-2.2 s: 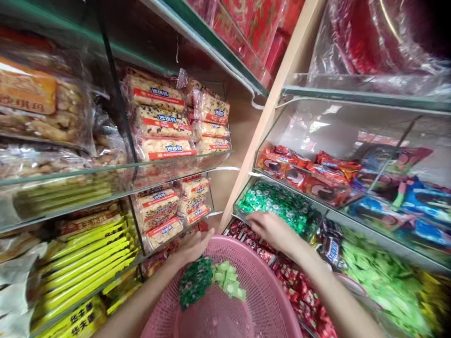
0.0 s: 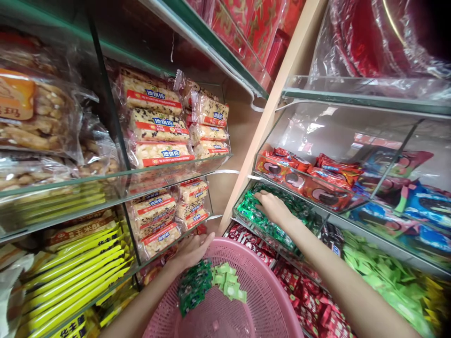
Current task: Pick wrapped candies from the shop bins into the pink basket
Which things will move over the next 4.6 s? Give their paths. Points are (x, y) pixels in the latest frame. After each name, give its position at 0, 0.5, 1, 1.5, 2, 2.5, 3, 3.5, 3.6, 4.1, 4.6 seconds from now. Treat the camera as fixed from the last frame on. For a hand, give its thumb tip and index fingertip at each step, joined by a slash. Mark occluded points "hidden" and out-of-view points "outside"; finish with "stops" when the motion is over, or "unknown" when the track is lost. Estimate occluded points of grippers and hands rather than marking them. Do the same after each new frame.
pink plastic basket: (223, 300) (223, 302) (223, 302) (224, 302) (224, 303) (223, 303) (224, 298) (224, 295) (224, 294) (225, 289) (224, 294)

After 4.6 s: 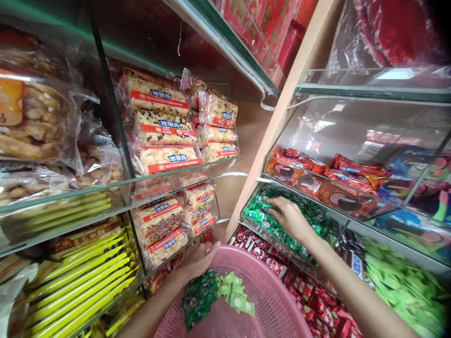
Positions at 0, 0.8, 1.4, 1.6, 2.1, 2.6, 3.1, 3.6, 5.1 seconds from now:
pink plastic basket: (233, 305) (231, 318) (229, 322) (228, 328) (229, 330) (227, 303) (235, 301) (243, 298) (253, 311)
dark green wrapped candies: (272, 208) (271, 213) (208, 269) (205, 275) hidden hidden hidden hidden hidden
left hand: (219, 243)/(214, 254) (217, 240)/(212, 259) (214, 239)/(209, 261) (214, 240)/(209, 263) (218, 243)/(213, 262) (221, 243)/(215, 256) unknown
right hand: (270, 209)/(264, 203) (269, 216)/(262, 207) (212, 275)/(204, 277) (208, 278)/(194, 276) (206, 284)/(189, 278) (216, 277)/(205, 268) (249, 253)/(239, 244) (275, 225)/(266, 215) (271, 220)/(266, 214)

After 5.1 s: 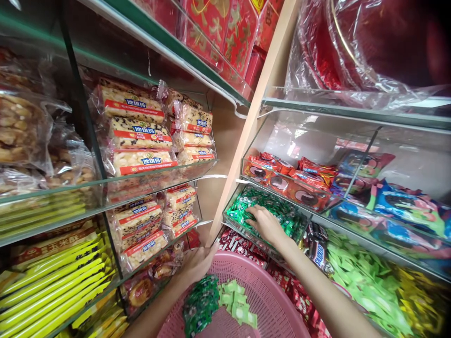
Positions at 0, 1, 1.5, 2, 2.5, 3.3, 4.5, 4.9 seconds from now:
pink plastic basket: (233, 308) (234, 316) (235, 317) (236, 321) (233, 323) (233, 314) (228, 309) (227, 310)
dark green wrapped candies: (249, 216) (209, 269) (207, 273) (202, 287) (199, 290) (200, 288) hidden hidden
left hand: (217, 244)/(210, 262) (214, 240)/(212, 263) (213, 242)/(211, 264) (213, 245)/(210, 266) (213, 246)/(209, 268) (213, 244)/(210, 268) (206, 239)/(205, 266) (206, 238)/(205, 263)
right hand: (250, 220)/(246, 214) (211, 269)/(206, 271) (211, 274)/(206, 274) (212, 289)/(203, 293) (205, 289)/(197, 295) (209, 290)/(202, 294) (244, 209)/(239, 206) (250, 207)/(243, 203)

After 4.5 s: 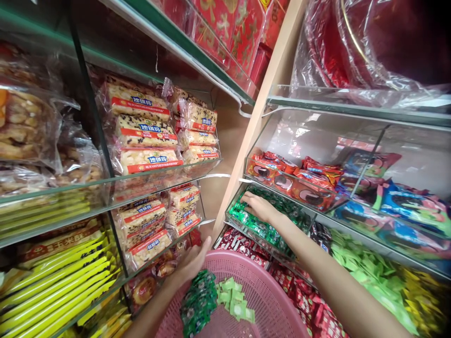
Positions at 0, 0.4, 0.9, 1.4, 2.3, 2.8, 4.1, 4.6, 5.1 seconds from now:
pink plastic basket: (231, 308) (231, 309) (232, 311) (233, 312) (230, 312) (233, 315) (228, 336) stops
dark green wrapped candies: hidden hidden (257, 212) (255, 214) (256, 212) (269, 227) (206, 297) (188, 310) (188, 309)
left hand: (209, 238)/(208, 265) (209, 237)/(208, 262) (212, 238)/(208, 263) (212, 238)/(208, 265) (210, 238)/(208, 263) (212, 238)/(208, 265) (206, 246)/(208, 259) (209, 247)/(208, 267) (211, 246)/(208, 268)
right hand: (247, 208)/(241, 205) (253, 206)/(246, 203) (260, 220)/(252, 212) (255, 220)/(256, 215) (255, 217)/(255, 209) (268, 235)/(271, 229) (211, 307)/(213, 313) (193, 322)/(198, 321) (193, 316)/(197, 317)

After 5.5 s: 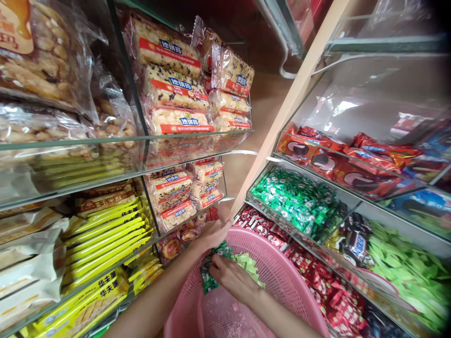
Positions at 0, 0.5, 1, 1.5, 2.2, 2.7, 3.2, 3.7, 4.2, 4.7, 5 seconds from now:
pink plastic basket: (246, 295) (246, 294) (246, 295) (247, 296) (247, 298) (246, 293) (245, 279) (244, 273) stops
dark green wrapped candy: hidden hidden hidden hidden (222, 266) (229, 271) (279, 187) (275, 184) (271, 186) hidden hidden
right hand: (216, 271)/(216, 275) (219, 270)/(217, 274) (217, 269)/(217, 272) (220, 268)/(220, 271) (231, 269)/(223, 271) (238, 274)/(230, 278) (277, 191)/(280, 186) (276, 186)/(277, 189) (269, 189)/(272, 188) (283, 178)/(282, 184) (281, 189)/(275, 184)

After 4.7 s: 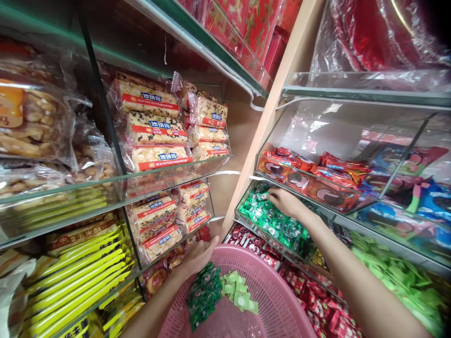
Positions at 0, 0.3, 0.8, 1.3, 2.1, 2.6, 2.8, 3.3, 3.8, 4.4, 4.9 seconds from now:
pink plastic basket: (236, 304) (235, 304) (234, 304) (234, 307) (235, 311) (235, 311) (235, 311) (234, 321) (232, 325) stops
dark green wrapped candies: hidden hidden hidden hidden (261, 212) (263, 210) (261, 210) (262, 207) (211, 273) (196, 283) (195, 285)
right hand: (268, 196)/(268, 201) (268, 207)/(262, 201) (264, 213)/(264, 210) (263, 215)/(261, 213) (261, 216)/(259, 211) (261, 215)/(261, 212) (259, 214)/(258, 210) (261, 209)/(258, 208) (212, 278)/(206, 277) (199, 284)/(191, 282) (198, 290)/(189, 283)

